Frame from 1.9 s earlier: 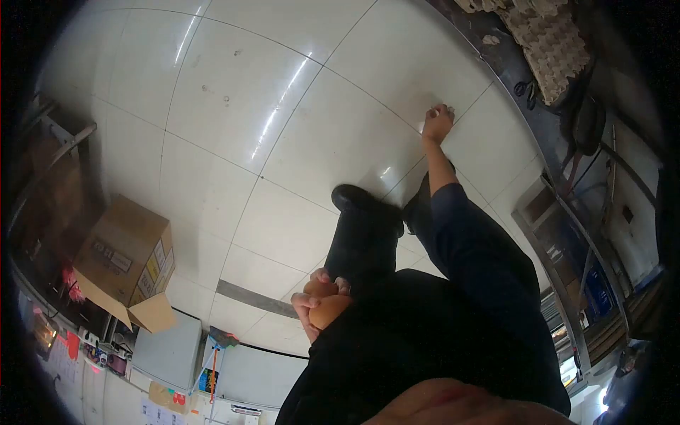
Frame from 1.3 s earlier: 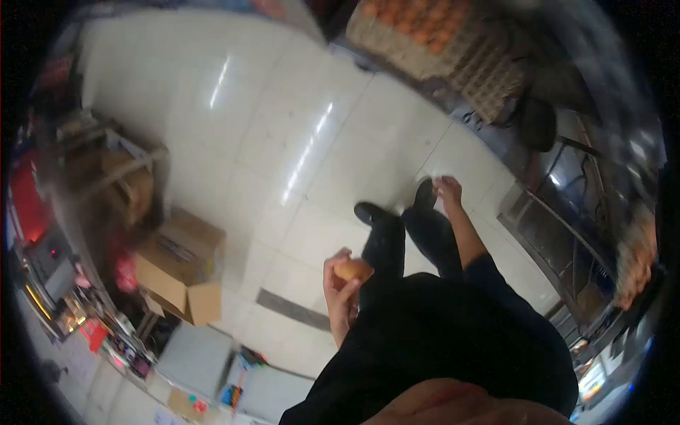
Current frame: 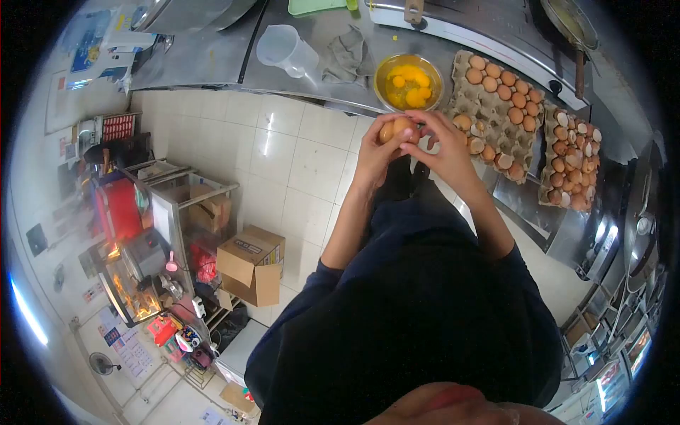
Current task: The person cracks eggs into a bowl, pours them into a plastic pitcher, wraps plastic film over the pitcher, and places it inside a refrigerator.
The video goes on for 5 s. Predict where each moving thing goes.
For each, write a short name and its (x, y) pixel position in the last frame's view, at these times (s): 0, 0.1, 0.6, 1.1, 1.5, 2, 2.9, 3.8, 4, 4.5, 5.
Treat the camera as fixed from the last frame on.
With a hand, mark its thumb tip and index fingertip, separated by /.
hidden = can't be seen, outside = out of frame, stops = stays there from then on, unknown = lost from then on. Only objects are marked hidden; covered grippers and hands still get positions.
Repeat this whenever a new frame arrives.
brown egg: (387, 132) (394, 116) (393, 58) (381, 45) (385, 53) (387, 57) (427, 74) (401, 82) (402, 80) (400, 82) (393, 66)
brown egg: (404, 127) (413, 113) (405, 50) (407, 54) (406, 58) (407, 62) (469, 106) (482, 129) stops
brown egg: (515, 115) (515, 115) (515, 115) (515, 115) (515, 115) (515, 115) (515, 115) (515, 115) (517, 112) (421, 67) (419, 61)
left hand: (410, 133)/(403, 118) (414, 114)/(411, 101) (388, 44)/(406, 53) (397, 54)/(403, 47) (401, 63)/(395, 49) (402, 68)/(396, 52) (440, 91)/(450, 69) (399, 81)/(402, 74) (395, 76)/(401, 74) (401, 65)/(414, 74) (390, 58)/(400, 61)
right hand: (408, 148)/(410, 114) (415, 132)/(416, 100) (405, 65)/(409, 34) (413, 59)/(415, 53) (406, 66)/(416, 54) (407, 71)/(418, 59) (476, 115)/(474, 105) (517, 118)/(517, 102) (517, 120)/(518, 101) (420, 82)/(426, 52) (412, 65)/(425, 49)

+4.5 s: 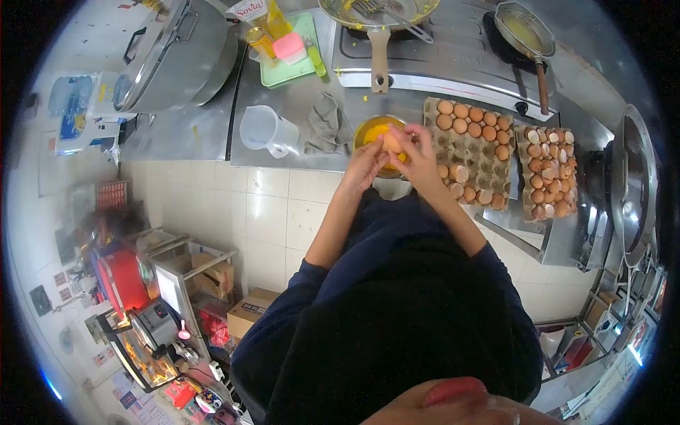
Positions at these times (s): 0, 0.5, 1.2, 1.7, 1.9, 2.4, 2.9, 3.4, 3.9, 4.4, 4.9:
brown egg: (377, 152) (368, 138) (363, 139) (362, 137) (377, 146) (398, 141) (394, 136) (374, 139) (353, 137) (359, 140) (363, 142)
brown egg: (394, 140) (392, 130) (384, 138) (388, 133) (401, 145) (474, 178) stops
brown egg: (501, 152) (501, 152) (501, 152) (501, 152) (501, 152) (501, 152) (460, 136) (386, 134) (376, 137) stops
left hand: (376, 136)/(388, 140) (365, 131)/(374, 130) (378, 146)/(370, 135) (374, 144)/(373, 124) (389, 155)/(392, 131) (399, 141)/(404, 128) (385, 130)/(397, 132) (371, 132)/(381, 133) (370, 143)/(370, 134) (373, 149)/(366, 134) (374, 147)/(372, 128)
right hand: (396, 154)/(396, 126) (386, 138)/(395, 118) (383, 147)/(390, 130) (391, 145)/(398, 127) (399, 151)/(406, 137) (493, 161)/(509, 160) (453, 145)/(466, 123) (386, 144)/(391, 119) (377, 145)/(382, 131) (377, 145)/(384, 129) (388, 148)/(390, 126)

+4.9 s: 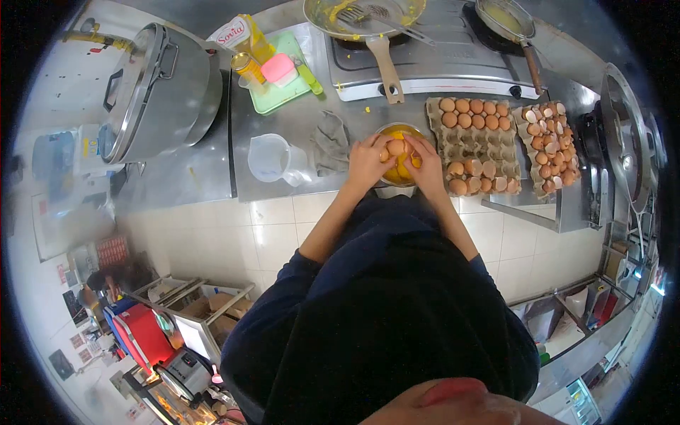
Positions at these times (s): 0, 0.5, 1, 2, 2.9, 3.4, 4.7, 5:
brown egg: (384, 155) (445, 162) (452, 151) (396, 143) (380, 156) (386, 156) (418, 146) (402, 159)
brown egg: (397, 148) (481, 152) (498, 169) stops
brown egg: (505, 123) (505, 123) (507, 123) (420, 135) (396, 149) (407, 147) hidden (510, 171)
brown egg: (492, 122) (492, 122) (492, 122) (492, 122) (492, 122) (492, 122) (495, 117) (418, 145)
left hand: (395, 159)/(390, 140) (461, 169)/(455, 139) (453, 151)/(454, 138) (392, 141)/(399, 135) (392, 161)/(383, 144) (401, 159)/(396, 139) (411, 147)/(417, 142) (398, 144)/(408, 145)
right hand: (409, 156)/(408, 135) (477, 160)/(486, 145) (509, 132)/(510, 118) (427, 138)/(426, 123) (397, 157)/(403, 139) (418, 161)/(420, 137) (490, 128)/(494, 111) (424, 156)/(432, 138)

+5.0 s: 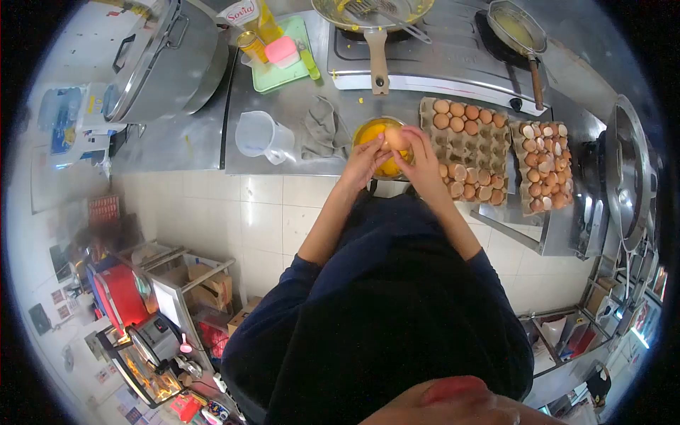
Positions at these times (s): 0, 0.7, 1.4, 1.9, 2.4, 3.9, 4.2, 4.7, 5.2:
brown egg: (381, 151) (359, 139) (361, 146) (365, 146) (363, 148) (355, 139) (362, 142) (379, 139) (379, 142)
brown egg: (396, 138) (381, 139) (378, 143) (382, 142) (380, 142) (499, 164) stops
brown egg: (471, 127) (471, 127) (471, 127) (471, 127) (471, 127) (471, 127) (471, 125) (406, 132) (397, 145)
left hand: (378, 135)/(390, 138) (372, 147)/(370, 136) (372, 153)/(362, 139) (377, 152)/(365, 139) (372, 151)/(364, 136) (353, 138)/(354, 132) (352, 137)/(364, 137) (368, 132)/(380, 138) (370, 134)/(375, 134)
right hand: (400, 150)/(409, 131) (382, 148)/(387, 137) (378, 152)/(386, 133) (382, 151)/(390, 132) (380, 153)/(387, 133) (470, 131)/(470, 115) (465, 132)/(471, 111) (398, 147)/(406, 119) (387, 146)/(391, 133)

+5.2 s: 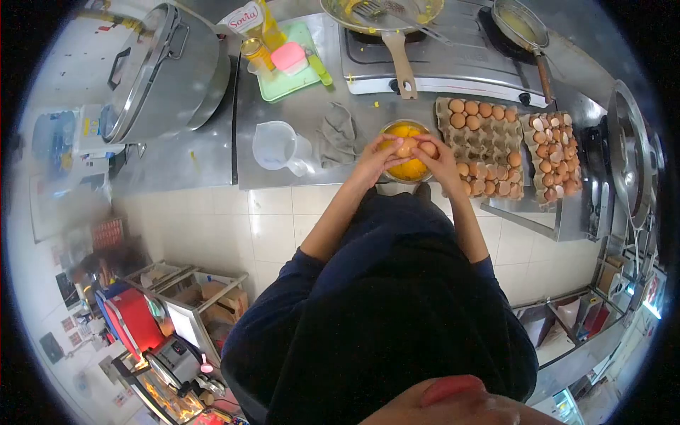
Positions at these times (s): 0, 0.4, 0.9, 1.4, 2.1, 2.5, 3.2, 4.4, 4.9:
brown egg: (405, 147) (403, 143) (412, 143) (487, 151) (503, 158) stops
brown egg: (427, 149) (424, 152) (432, 156) (496, 168) (517, 167) (485, 148) (428, 144) (429, 155) (451, 161)
brown egg: (473, 122) (473, 122) (473, 122) (473, 122) (474, 122) (455, 141) (402, 143) (411, 144) (430, 144)
left hand: (399, 140)/(401, 139) (405, 153)/(402, 136) (405, 153)/(411, 128) (473, 162)/(489, 139) (474, 128)/(484, 116) (452, 135)/(457, 138) (396, 136)/(402, 140) (408, 157)/(406, 132) (423, 153)/(434, 131)
right hand: (417, 150)/(419, 137) (409, 151)/(417, 139) (424, 152)/(429, 135) (484, 158)/(486, 151) (521, 161)/(515, 152) (475, 156)/(490, 133) (417, 148)/(425, 131) (416, 154)/(427, 137) (439, 160)/(450, 141)

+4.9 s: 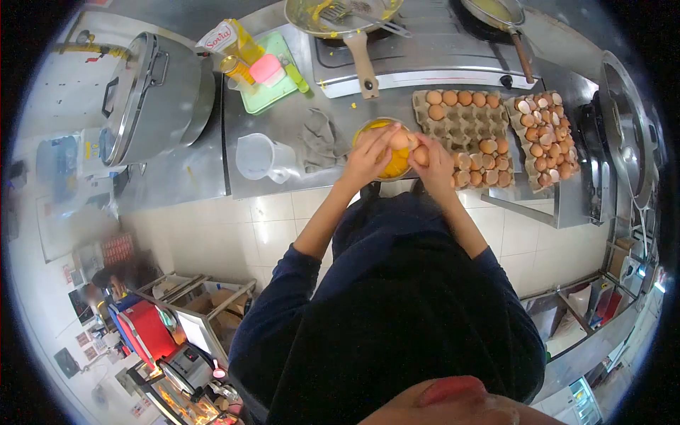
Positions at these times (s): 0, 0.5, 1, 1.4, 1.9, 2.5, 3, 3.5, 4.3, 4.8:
brown egg: (422, 155) (496, 153) (503, 149) (462, 141) (403, 140) (371, 146) (377, 148) (426, 147) (459, 145) (459, 145)
brown egg: (403, 139) (474, 145) (474, 145) (474, 145) (474, 145) (474, 145) (474, 145) (474, 145) hidden hidden
brown egg: (436, 112) (436, 112) (437, 111) (431, 129) (375, 146) (354, 150) (361, 154) (403, 154) (381, 147) (377, 147)
brown egg: (433, 97) (433, 97) (433, 97) (433, 97) (433, 97) (433, 97) (433, 97) (433, 97) (433, 97) (391, 134)
left hand: (391, 149)/(397, 127) (453, 132)/(452, 114) (441, 121)/(442, 101) (425, 122)/(429, 125) (378, 139)/(384, 132) (370, 156)/(357, 142) (370, 161)/(365, 142) (417, 161)/(415, 139) (382, 144)/(376, 132) (370, 136)/(385, 138)
right hand: (411, 155)/(419, 135) (484, 150)/(491, 144) (495, 144)/(496, 138) (452, 149)/(466, 124) (414, 134)/(410, 129) (376, 154)/(378, 135) (385, 157)/(385, 135) (424, 149)/(425, 136) (439, 101)/(431, 87) (394, 146)/(396, 126)

